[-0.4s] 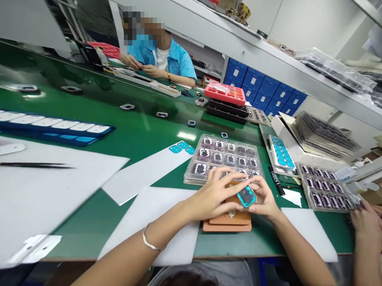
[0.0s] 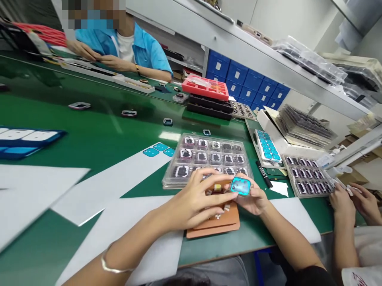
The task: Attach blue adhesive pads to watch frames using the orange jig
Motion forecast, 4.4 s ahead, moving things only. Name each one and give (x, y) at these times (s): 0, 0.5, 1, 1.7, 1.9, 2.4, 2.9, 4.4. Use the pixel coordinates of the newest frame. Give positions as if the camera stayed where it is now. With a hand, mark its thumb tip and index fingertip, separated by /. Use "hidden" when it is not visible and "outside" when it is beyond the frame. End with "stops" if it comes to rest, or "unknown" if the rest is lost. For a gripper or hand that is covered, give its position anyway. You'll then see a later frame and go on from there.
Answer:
purple watch frame: (241, 187) (230, 138) (235, 132) (224, 135) stops
purple watch frame: (227, 147) (227, 147) (227, 147) (227, 147) (220, 145) (231, 180) (229, 188) (219, 198)
blue adhesive pad: (151, 152) (151, 152) (151, 152) (179, 174) (189, 182) (217, 205) (217, 203) (219, 200)
left hand: (220, 206)/(235, 197) (158, 153)/(148, 148) (158, 152)/(150, 147) (144, 153)/(155, 146) (147, 153)/(161, 150) (211, 196)/(217, 209) (206, 197)/(219, 210) (222, 214)/(224, 192)
right hand: (247, 194)/(234, 180) (231, 140)/(233, 137) (234, 134)/(238, 133) (217, 150)/(212, 148) (217, 149)/(214, 145) (239, 186)/(235, 177) (233, 199)/(231, 193) (221, 213)/(223, 199)

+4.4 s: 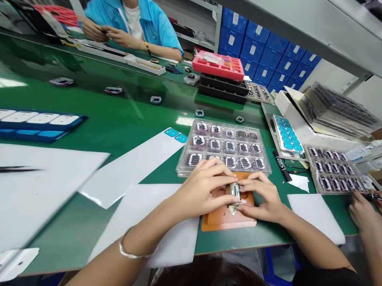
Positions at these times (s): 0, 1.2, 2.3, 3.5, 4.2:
purple watch frame: (236, 193) (256, 163) (242, 121) stops
purple watch frame: hidden hidden hidden (221, 131) (247, 166)
blue adhesive pad: (235, 193) (259, 154) hidden hidden hidden
blue adhesive pad: (181, 137) (181, 137) (181, 137) (179, 145) (224, 168)
left hand: (238, 209)/(240, 185) (178, 140)/(180, 130) (183, 145)/(179, 138) (185, 150)/(177, 142) (219, 166)/(222, 166)
right hand: (237, 208)/(239, 193) (258, 163)/(260, 149) (261, 137)/(260, 132) (219, 135)/(214, 128) (254, 166)/(252, 158)

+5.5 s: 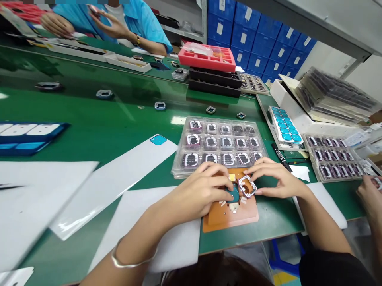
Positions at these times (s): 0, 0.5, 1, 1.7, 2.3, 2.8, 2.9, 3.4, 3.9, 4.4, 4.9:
purple watch frame: (247, 186) (235, 191) (233, 192) (244, 192) (254, 138) (256, 113) (253, 110) (245, 114) (234, 118) stops
blue adhesive pad: (233, 193) (234, 193) (233, 192) (244, 192) (252, 139) hidden hidden hidden hidden hidden hidden
blue adhesive pad: (158, 140) (158, 140) (158, 140) (158, 140) (158, 140) (158, 140) (158, 140) (162, 142) (166, 144) hidden hidden
white backing strip: (113, 184) (113, 184) (113, 184) (113, 184) (113, 184) (113, 184) (107, 182) (109, 184) (113, 183) (107, 186) (101, 187)
left hand: (219, 190)/(234, 202) (231, 200)/(229, 182) (231, 206)/(229, 187) (244, 211)/(247, 179) (170, 131)/(177, 132) (168, 140)/(170, 136) (166, 140)/(170, 138) (169, 143)/(162, 133) (168, 143)/(166, 141) (159, 144)/(167, 144) (153, 141)/(161, 135)
right hand: (255, 195)/(250, 184) (241, 203)/(234, 188) (236, 207)/(235, 194) (248, 214)/(245, 181) (249, 144)/(251, 131) (256, 107)/(259, 104) (257, 110)/(259, 108) (259, 153)/(256, 150) (257, 134)/(254, 133) (237, 104)/(240, 105) (242, 112)/(245, 110)

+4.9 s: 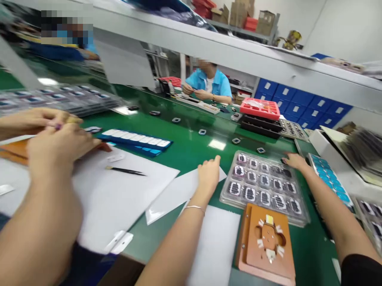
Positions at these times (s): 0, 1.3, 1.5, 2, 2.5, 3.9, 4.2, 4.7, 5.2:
purple watch frame: hidden hidden hidden hidden hidden (281, 233) (282, 235) (275, 236) (271, 233)
blue adhesive pad: hidden (281, 219) (282, 225) hidden hidden hidden hidden (275, 237) (271, 233)
white backing strip: (179, 191) (189, 186) stops
left hand: (215, 165)/(219, 162) (276, 221)/(272, 209) (271, 211)/(272, 206) (267, 237)/(265, 242) (264, 252)/(265, 246) (270, 258)/(267, 245) (273, 258)/(269, 245) (277, 260)/(264, 222) (277, 256)/(268, 226)
right hand: (282, 154)/(284, 153) (285, 221)/(289, 214) (287, 221)/(288, 215) unknown

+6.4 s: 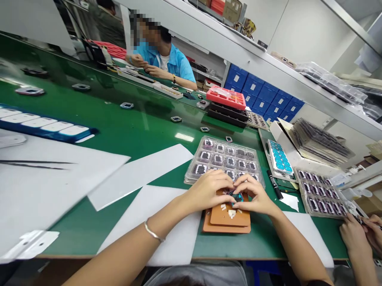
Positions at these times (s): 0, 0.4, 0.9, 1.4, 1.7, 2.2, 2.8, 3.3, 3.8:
purple watch frame: (236, 195) (244, 201) (230, 173) (228, 174) (228, 177) (226, 178) (225, 173) stops
blue adhesive pad: (238, 197) (244, 201) (230, 173) (228, 174) (228, 178) (225, 183) (255, 162) (231, 175) (229, 175)
left hand: (235, 202)/(234, 193) (237, 202)/(242, 193) (226, 175)/(230, 165) (223, 177)/(227, 175) (223, 179)/(228, 180) (224, 182)/(222, 188) (228, 176)/(227, 176) (230, 186)/(226, 170) (230, 185)/(227, 166)
right hand: (233, 210)/(232, 197) (245, 218)/(244, 192) (232, 188)/(236, 161) (228, 188)/(233, 168) (229, 191)/(233, 171) (229, 191)/(235, 172) (260, 164)/(265, 157) (225, 189)/(225, 184) (226, 184)/(223, 186)

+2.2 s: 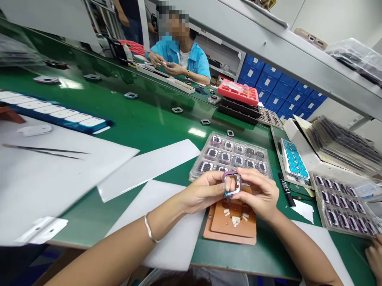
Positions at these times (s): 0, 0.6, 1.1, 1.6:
blue adhesive pad: (230, 189) (267, 167) (238, 179) (236, 178)
left hand: (229, 189)/(226, 194) (233, 181)/(233, 179) (235, 194)/(233, 172) (236, 191)/(234, 167)
right hand: (233, 198)/(242, 178) (272, 170)/(280, 162) (229, 196)/(230, 190) (231, 189)/(228, 190)

